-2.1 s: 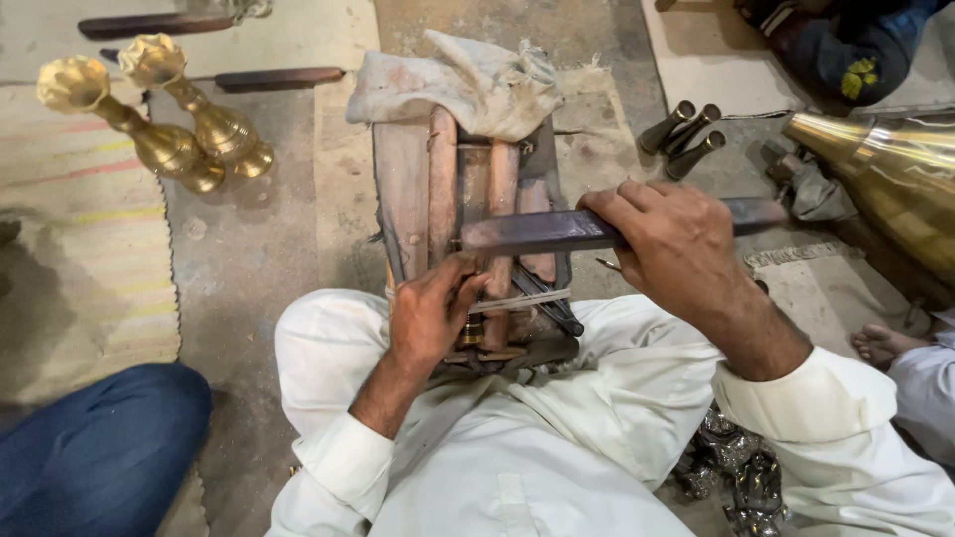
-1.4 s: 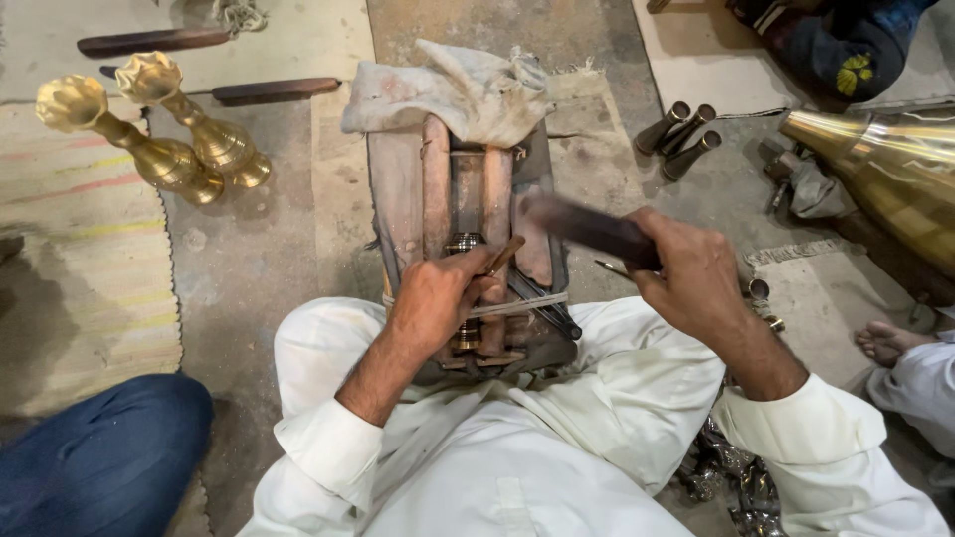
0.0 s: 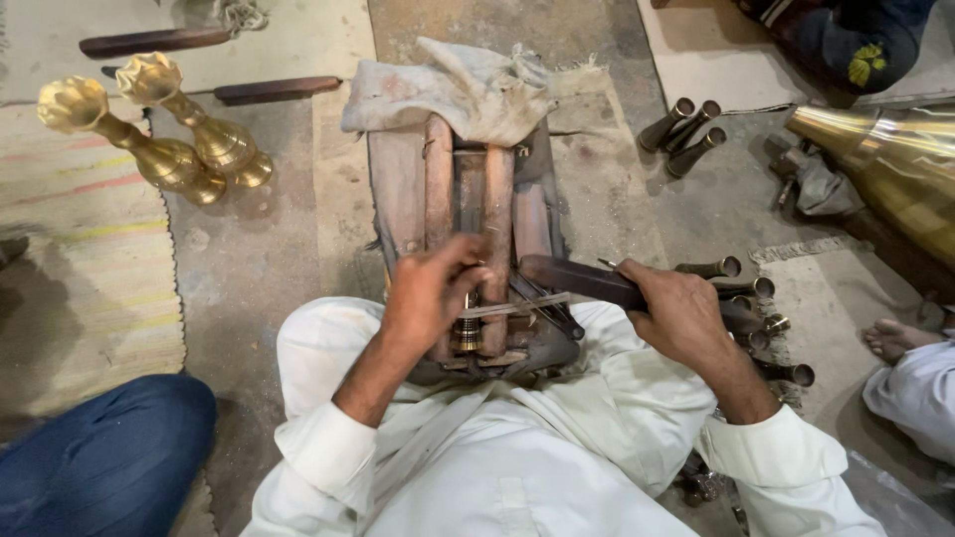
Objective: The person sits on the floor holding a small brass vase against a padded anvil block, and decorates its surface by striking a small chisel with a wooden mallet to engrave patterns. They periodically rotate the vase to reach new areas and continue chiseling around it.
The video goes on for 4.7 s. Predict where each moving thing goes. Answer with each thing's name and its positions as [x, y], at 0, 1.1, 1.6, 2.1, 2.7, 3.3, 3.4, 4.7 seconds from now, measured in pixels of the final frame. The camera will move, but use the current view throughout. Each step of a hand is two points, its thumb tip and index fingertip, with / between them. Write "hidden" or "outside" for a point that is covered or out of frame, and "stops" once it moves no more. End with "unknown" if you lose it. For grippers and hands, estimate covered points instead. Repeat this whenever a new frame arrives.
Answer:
dark wooden mallet stick: [634, 292] [605, 201] [633, 197] [635, 249] [603, 214] [545, 187] [558, 191] [594, 211]
small engraving chisel: [479, 261] [457, 262] [468, 260] [490, 273] [459, 267] [447, 263] [449, 266] [446, 289]
left hand: [485, 271]/[477, 245] [478, 280]/[465, 252] [479, 277]/[472, 253] [479, 287]/[489, 256] [469, 278]/[467, 246] [466, 280]/[449, 264] [464, 281]/[447, 265] [475, 280]/[459, 271]
right hand: [629, 308]/[622, 271] [604, 212]/[578, 179] [610, 225]/[622, 187] [642, 265]/[624, 226] [596, 221]/[580, 196] [546, 193]/[514, 165] [538, 197]/[513, 169] [583, 210]/[553, 190]

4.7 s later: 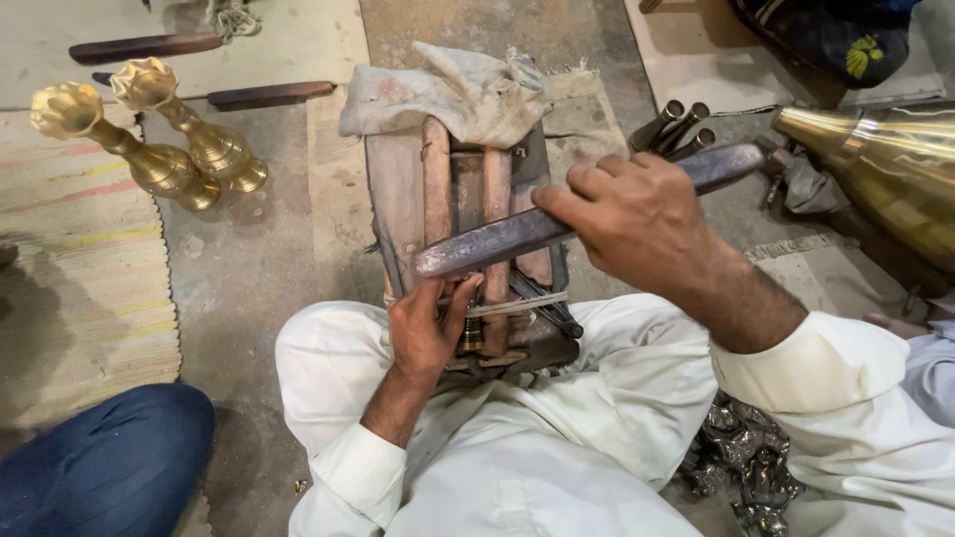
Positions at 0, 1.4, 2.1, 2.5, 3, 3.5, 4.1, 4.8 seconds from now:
dark wooden mallet stick: [591, 210] [650, 274] [651, 278] [631, 231] [638, 199] [582, 234] [599, 247] [623, 260]
small engraving chisel: [445, 291] [485, 256] [509, 267] [491, 257] [468, 262] [448, 271] [459, 269] [468, 284]
left hand: [473, 282]/[457, 273] [489, 269]/[487, 240] [485, 278]/[509, 254] [484, 275]/[487, 249] [476, 279]/[464, 256] [465, 278]/[448, 266] [476, 283]/[462, 265] [474, 289]/[469, 269]
right hand: [579, 210]/[550, 191] [645, 290]/[626, 254] [640, 286]/[643, 248] [621, 248]/[619, 208] [599, 221]/[613, 184] [589, 245]/[565, 207] [603, 260]/[580, 225] [619, 255]/[604, 230]

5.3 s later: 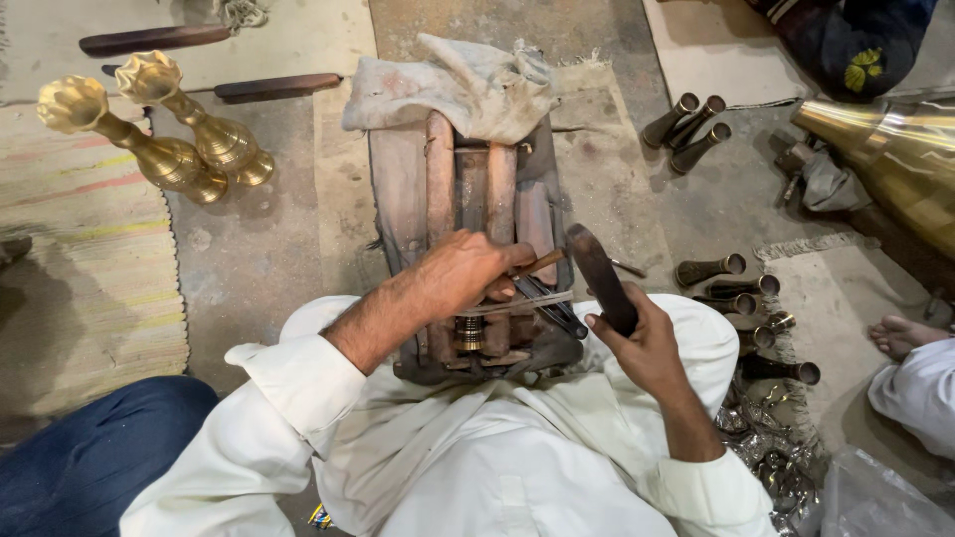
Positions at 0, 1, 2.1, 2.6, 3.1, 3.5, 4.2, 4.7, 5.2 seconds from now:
dark wooden mallet stick: [615, 303] [604, 343] [594, 341] [595, 341] [594, 343] [616, 330] [648, 289] [608, 313] [575, 244]
small engraving chisel: [530, 267] [413, 266] [438, 248] [454, 237] [397, 235] [492, 237] [521, 258] [454, 243] [446, 278]
small dark engraved brass vase: [469, 309] [469, 309] [468, 293] [472, 290] [469, 298] stops
left hand: [510, 292]/[526, 260] [417, 278]/[425, 263] [470, 274]/[443, 227] [493, 284]/[456, 224] [414, 254]/[404, 229] [487, 263]/[488, 231] [501, 272]/[514, 252] [473, 254]/[463, 232] [461, 284]/[445, 271]
right hand: [588, 318]/[601, 291] [580, 335]/[577, 326] [573, 334]/[576, 320] [581, 339]/[578, 309] [572, 332]/[568, 315] [597, 335]/[592, 307] [637, 302]/[649, 254] [597, 336]/[601, 297] [577, 267]/[557, 216]

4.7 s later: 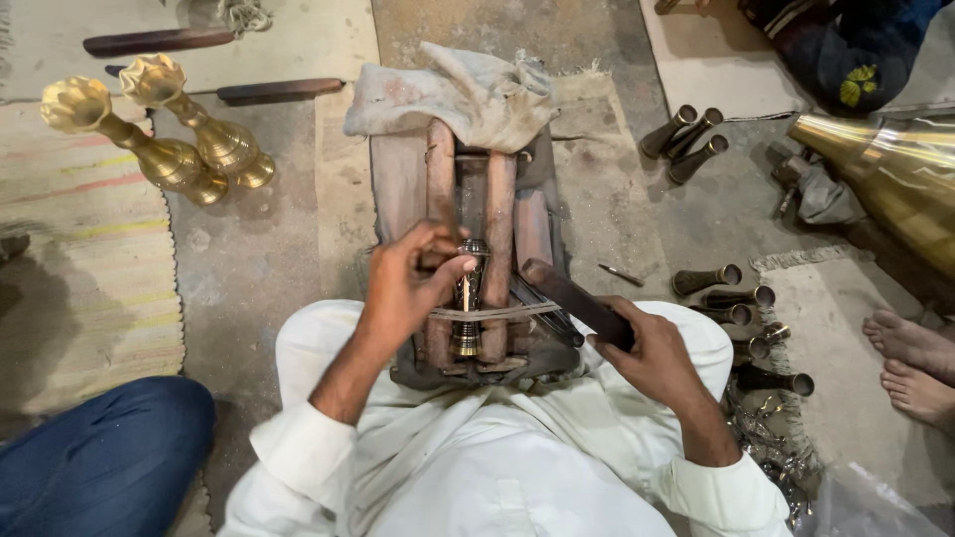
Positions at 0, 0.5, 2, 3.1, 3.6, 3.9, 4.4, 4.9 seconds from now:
dark wooden mallet stick: [604, 321] [573, 252] [589, 218] [487, 244] [503, 235] [560, 223] [591, 247] [609, 244]
small engraving chisel: [452, 249] [444, 283] [443, 309] [393, 279] [442, 275] [453, 278] [446, 275] [459, 284]
left hand: [471, 260]/[462, 238] [459, 289]/[443, 277] [473, 291]/[458, 290] [420, 296]/[405, 276] [462, 286]/[442, 277] [469, 288]/[448, 280] [468, 280]/[450, 272] [475, 285]/[466, 269]
right hand: [594, 343]/[597, 305] [574, 274]/[555, 224] [573, 217]/[537, 206] [468, 269]/[485, 237] [498, 271]/[504, 240] [552, 252]/[558, 197] [576, 264]/[570, 222] [600, 243]/[584, 214]

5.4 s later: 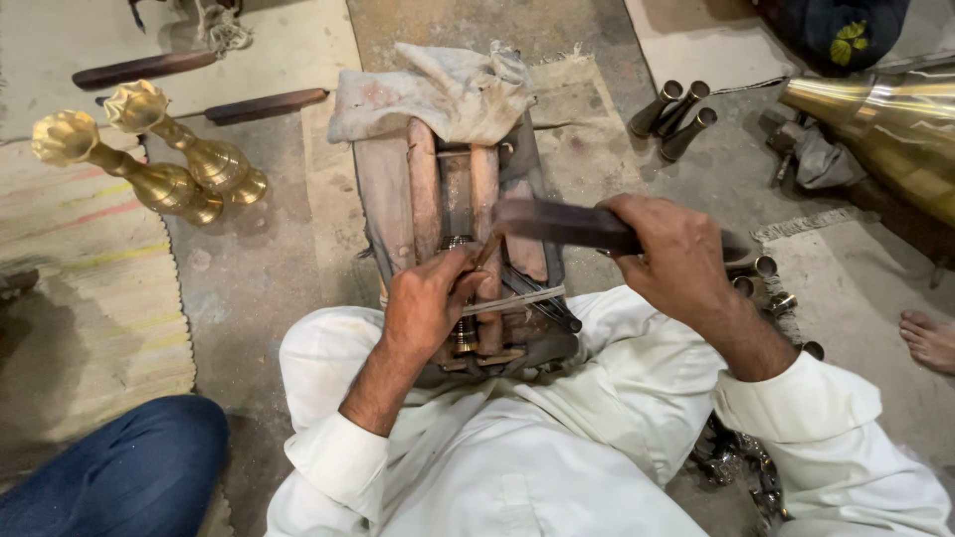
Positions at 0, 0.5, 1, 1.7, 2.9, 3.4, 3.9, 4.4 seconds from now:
dark wooden mallet stick: [621, 231] [632, 246] [632, 265] [598, 256] [605, 271] [563, 243] [606, 225] [618, 241]
small engraving chisel: [482, 260] [500, 256] [507, 263] [455, 239] [434, 253] [439, 266] [469, 264] [496, 252]
left hand: [482, 275]/[473, 250] [489, 277]/[488, 259] [495, 288]/[502, 257] [464, 265]/[455, 236] [456, 268]/[440, 256] [460, 273]/[439, 271] [478, 269]/[467, 253] [488, 270]/[485, 248]
right hand: [616, 247]/[606, 209] [622, 258]/[630, 231] [616, 276]/[631, 254] [570, 280]/[579, 255] [585, 288]/[572, 261] [566, 253]/[559, 218] [606, 236]/[587, 198] [623, 257]/[613, 220]

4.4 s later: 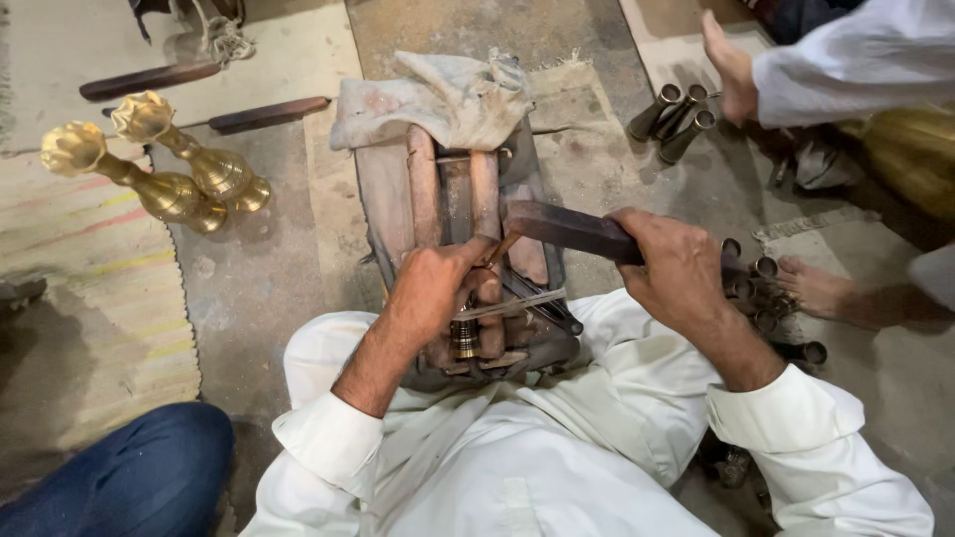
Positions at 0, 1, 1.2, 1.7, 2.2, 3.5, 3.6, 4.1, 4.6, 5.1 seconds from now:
dark wooden mallet stick: [618, 243] [622, 273] [642, 261] [624, 294] [640, 273] [634, 242] [644, 240] [646, 246] [633, 237] [635, 238]
small engraving chisel: [497, 255] [517, 262] [513, 262] [512, 263] [514, 263] [507, 247] [507, 247] [505, 243] [501, 248] [460, 254]
left hand: [489, 273]/[486, 252] [497, 280]/[510, 250] [497, 283]/[507, 255] [494, 286]/[505, 259] [493, 282]/[508, 259] [481, 267]/[498, 242] [494, 269]/[500, 247] [494, 266]/[497, 243] [486, 271]/[488, 249] [469, 260]/[457, 242]
right hand: [623, 259]/[613, 222] [616, 282]/[629, 253] [616, 291]/[627, 263] [618, 311]/[620, 273] [632, 290]/[639, 259] [637, 257]/[636, 221] [631, 262]/[638, 226] [623, 257]/[642, 239] [631, 251]/[635, 224] [626, 244]/[604, 222]

